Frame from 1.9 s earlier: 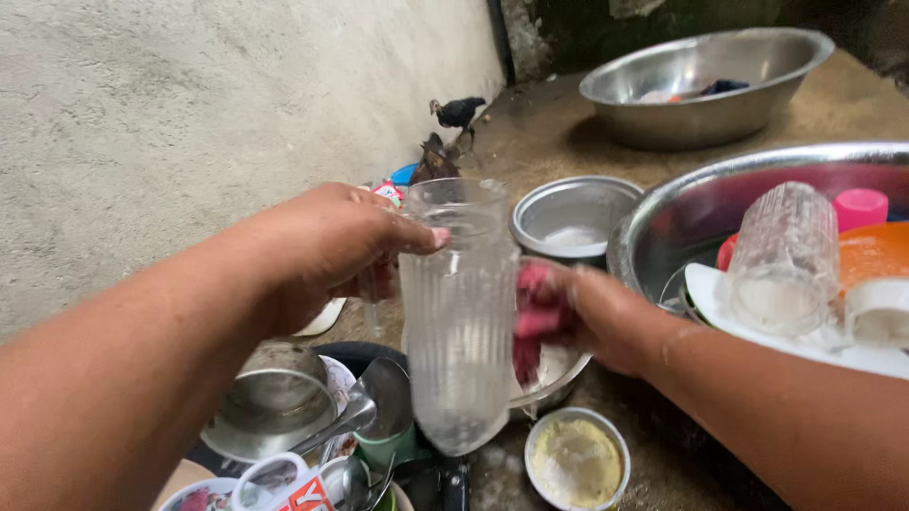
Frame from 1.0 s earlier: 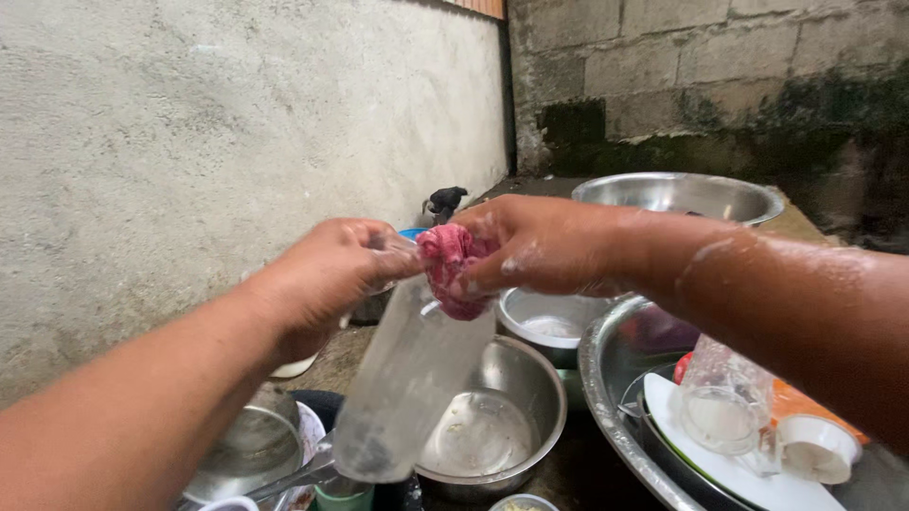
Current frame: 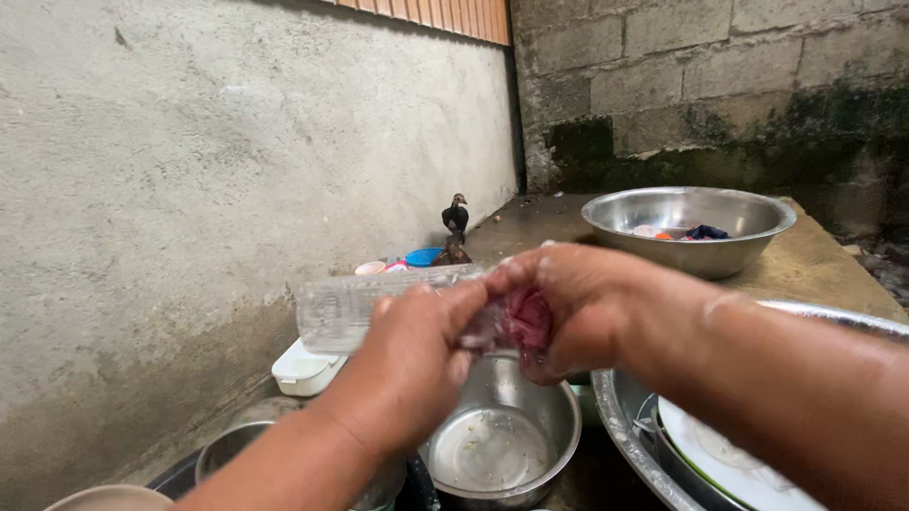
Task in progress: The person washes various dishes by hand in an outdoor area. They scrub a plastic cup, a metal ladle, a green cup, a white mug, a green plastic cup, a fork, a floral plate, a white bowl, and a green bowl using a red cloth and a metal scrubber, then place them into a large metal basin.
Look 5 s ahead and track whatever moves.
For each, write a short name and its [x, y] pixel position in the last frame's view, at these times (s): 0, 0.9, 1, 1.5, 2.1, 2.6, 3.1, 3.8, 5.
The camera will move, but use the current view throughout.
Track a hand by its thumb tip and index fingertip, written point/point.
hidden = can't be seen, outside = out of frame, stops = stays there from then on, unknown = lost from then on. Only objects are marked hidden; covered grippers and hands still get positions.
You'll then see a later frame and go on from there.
clear ribbed plastic pitcher: [372, 305] [356, 268] [349, 260] [341, 245] [380, 224] [391, 237] [392, 265] [364, 272] [383, 244]
red cloth: [523, 321] [404, 310] [410, 332] [376, 339] [410, 264] [440, 255] [403, 276] [349, 303] [374, 250]
left hand: [461, 345]/[476, 323] [339, 228]/[379, 259] [333, 230]/[365, 246] [324, 212]/[364, 257] [388, 205]/[419, 230] [433, 225]/[440, 245] [395, 240]/[410, 253] [358, 249]/[377, 269] [377, 216]/[390, 238]
right hand: [494, 282]/[501, 276] [361, 330]/[366, 344] [396, 284]/[383, 294] [398, 369]/[366, 334] [397, 293]/[374, 264] [420, 250]/[397, 247] [368, 340]/[354, 315] [359, 359]/[331, 323] [347, 273]/[334, 258]

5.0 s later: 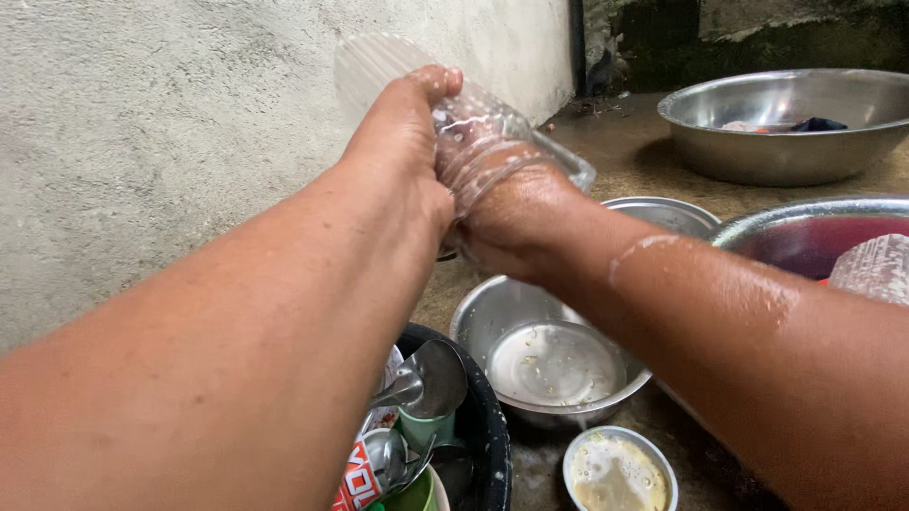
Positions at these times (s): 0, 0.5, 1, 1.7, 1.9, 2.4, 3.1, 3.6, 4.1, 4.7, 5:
clear ribbed plastic pitcher: [452, 121] [450, 107] [501, 146] [600, 179] [559, 211] [462, 197] [475, 203] [466, 259] [599, 286] [458, 239] [468, 242]
red cloth: [443, 125] [399, 121] [429, 106] [507, 115] [457, 139] [440, 184] [471, 194] [408, 234] [465, 199] [407, 230] [439, 229]
left hand: [447, 77]/[458, 115] [488, 81]/[501, 105] [518, 97]/[524, 129] [559, 143]/[581, 177] [511, 134]/[528, 182] [449, 104]/[473, 125] [437, 85]/[444, 115] [460, 162]/[468, 207] [554, 185]/[577, 202] [426, 138]/[447, 168] [444, 143]/[457, 175]
right hand: [412, 154]/[394, 138] [445, 150]/[434, 137] [449, 186]/[437, 162] [473, 222]/[454, 183] [491, 230]/[470, 186] [480, 264]/[442, 222] [435, 244]/[408, 181] [480, 282]/[468, 258] [495, 261]/[479, 231] [425, 268]/[396, 218] [454, 289]/[445, 254]

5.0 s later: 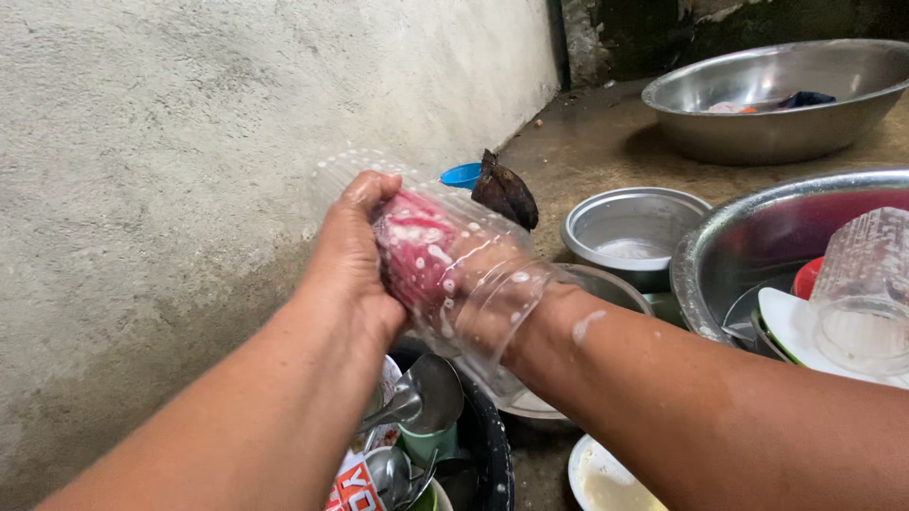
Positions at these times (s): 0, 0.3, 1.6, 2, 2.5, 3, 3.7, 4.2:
clear ribbed plastic pitcher: [433, 263] [515, 285] [424, 261] [442, 263] [427, 241] [364, 228] [374, 225] [382, 207]
red cloth: [415, 248] [421, 195] hidden hidden hidden [413, 272] [379, 258] [420, 222]
left hand: [397, 173]/[418, 199] [460, 178]/[498, 201] [418, 191]/[432, 217] [416, 172]/[442, 204] [485, 244]/[488, 264] [407, 222]/[424, 222] [394, 196]/[407, 215] [370, 198]/[419, 191]
right hand: [434, 306]/[424, 271] [532, 306]/[525, 259] [435, 324]/[420, 279] [412, 318]/[396, 265] [474, 361]/[454, 329] [402, 241]/[400, 253] [390, 312]/[382, 276] [433, 180]/[397, 189]

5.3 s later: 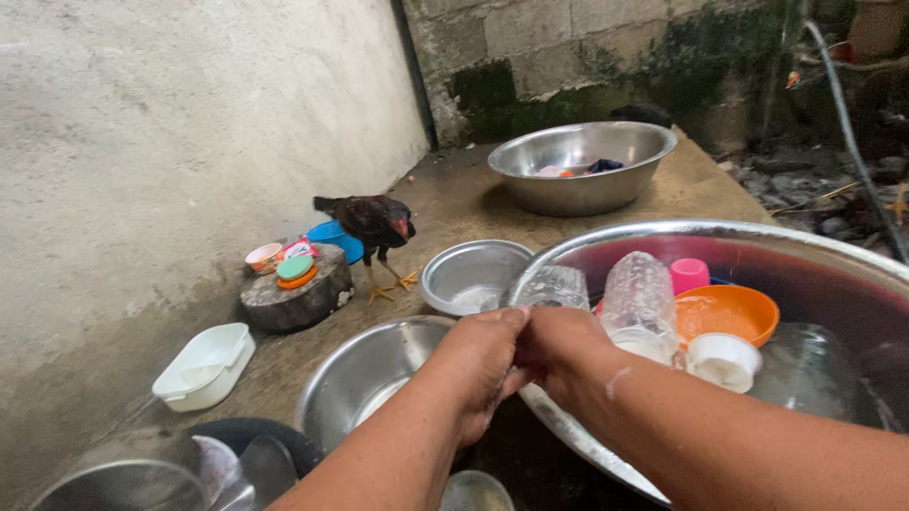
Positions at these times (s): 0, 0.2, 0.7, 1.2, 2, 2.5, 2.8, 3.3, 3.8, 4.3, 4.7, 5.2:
clear ribbed plastic pitcher: [554, 291] [574, 319] stops
red cloth: [449, 347] [476, 352] [312, 411] [303, 485] [314, 327] [343, 351] [393, 461] [348, 434] [422, 373] [400, 382] [354, 392] [430, 351]
metal ladle: [249, 483] [249, 483] [249, 466] [250, 451] [234, 351] [320, 427] [336, 477] outside [336, 432] [319, 424] outside [350, 425]
left hand: [524, 310]/[553, 322] [470, 318]/[489, 323] [280, 411]/[297, 405] [238, 456]/[238, 458] [280, 356]/[282, 350] [346, 420]/[345, 432] [359, 474]/[366, 497] [370, 481]/[366, 498] [380, 429]/[385, 445] [350, 430]/[349, 439] [364, 435]/[369, 441] [418, 471]/[429, 479]
right hand: [516, 317]/[504, 320] [478, 330]/[469, 326] [309, 397]/[298, 388] [284, 440]/[285, 468] [288, 272]/[291, 261] [343, 373]/[346, 344] [388, 451]/[374, 431] [350, 452]/[358, 419] [397, 366]/[413, 374] [381, 398]/[396, 395] [336, 400]/[333, 388] [421, 350]/[431, 373]

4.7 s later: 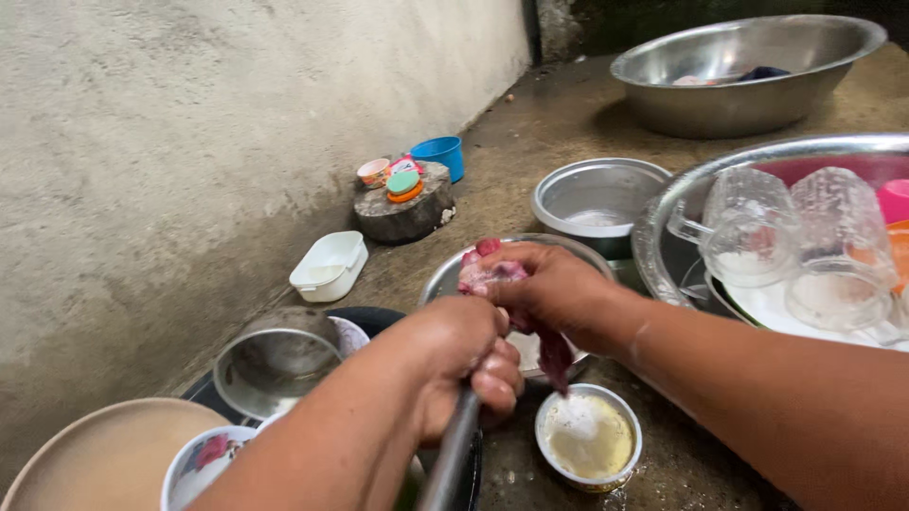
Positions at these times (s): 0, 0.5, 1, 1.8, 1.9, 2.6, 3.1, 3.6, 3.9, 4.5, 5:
red cloth: [500, 281] [560, 260] [541, 338] [624, 345] [631, 352] [610, 358] [504, 273] [547, 279] [534, 265] [540, 269] [534, 278]
metal ladle: [463, 419] [528, 293] [505, 282] [619, 359] [624, 362] [584, 349] [469, 213] [469, 304] [443, 295] [456, 301] [451, 308]
dark metal mesh scrubber: hidden hidden hidden hidden hidden hidden [560, 261] [503, 158] [502, 154] [523, 173] [541, 192]
left hand: [513, 320]/[520, 324] [572, 354]/[586, 362] [521, 300]/[522, 332] [662, 382]/[685, 402] [667, 393]/[685, 409] [617, 371]/[625, 389] [488, 230]/[490, 265] [522, 231]/[530, 231] [521, 215]/[531, 219] [524, 237]/[527, 230] [518, 243]/[523, 239]
right hand: [486, 285]/[478, 278] [553, 257]/[558, 283] [525, 263]/[526, 311] [654, 341]/[646, 403] [656, 347]/[650, 405] [670, 413]/[671, 415] [552, 196]/[552, 203] [476, 164]/[481, 126] [477, 166]/[483, 147] [500, 191]/[501, 177] [513, 200]/[515, 186]

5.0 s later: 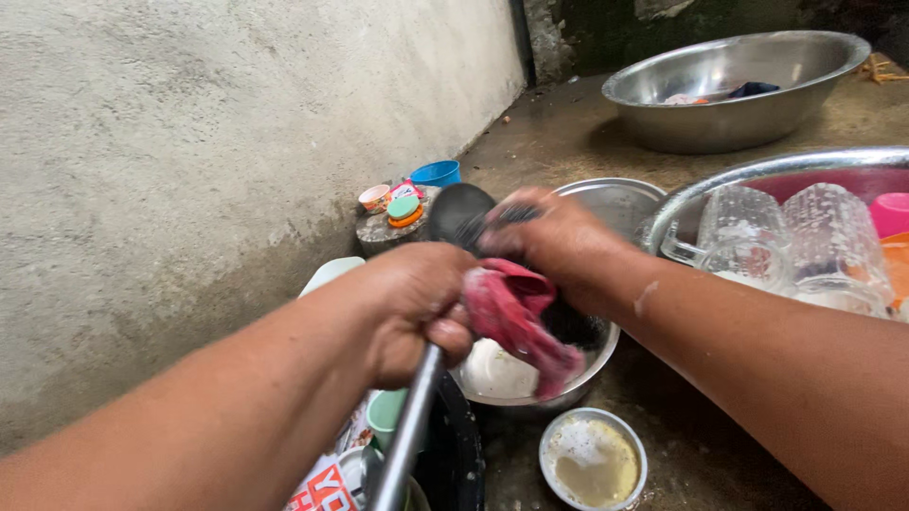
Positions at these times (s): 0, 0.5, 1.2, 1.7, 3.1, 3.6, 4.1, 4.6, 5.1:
red cloth: [514, 318] [505, 357] [493, 317] [489, 342] [537, 363] [596, 449] stops
metal ladle: [432, 352] [468, 315] [472, 246] [480, 257] [494, 283] [500, 291] [444, 253] [460, 245] [511, 267]
dark metal mesh scrubber: [523, 224] [557, 273] [558, 238] [560, 271] [635, 354] [621, 332] [520, 315] [539, 285] [593, 285]
left hand: [498, 282]/[502, 279] [453, 283]/[461, 317] [472, 257]/[487, 278] [482, 256]/[474, 301] [496, 300]/[516, 316] [495, 299]/[515, 327] [474, 280]/[476, 281] [492, 261]/[492, 269] [521, 286]/[516, 312]
right hand: [495, 234]/[497, 219] [536, 203]/[534, 196] [485, 171]/[480, 158] [475, 208]/[462, 206] [537, 307]/[530, 324] [549, 272]/[544, 286] [464, 233]/[476, 230] [473, 207]/[491, 209] [559, 188]/[554, 203]

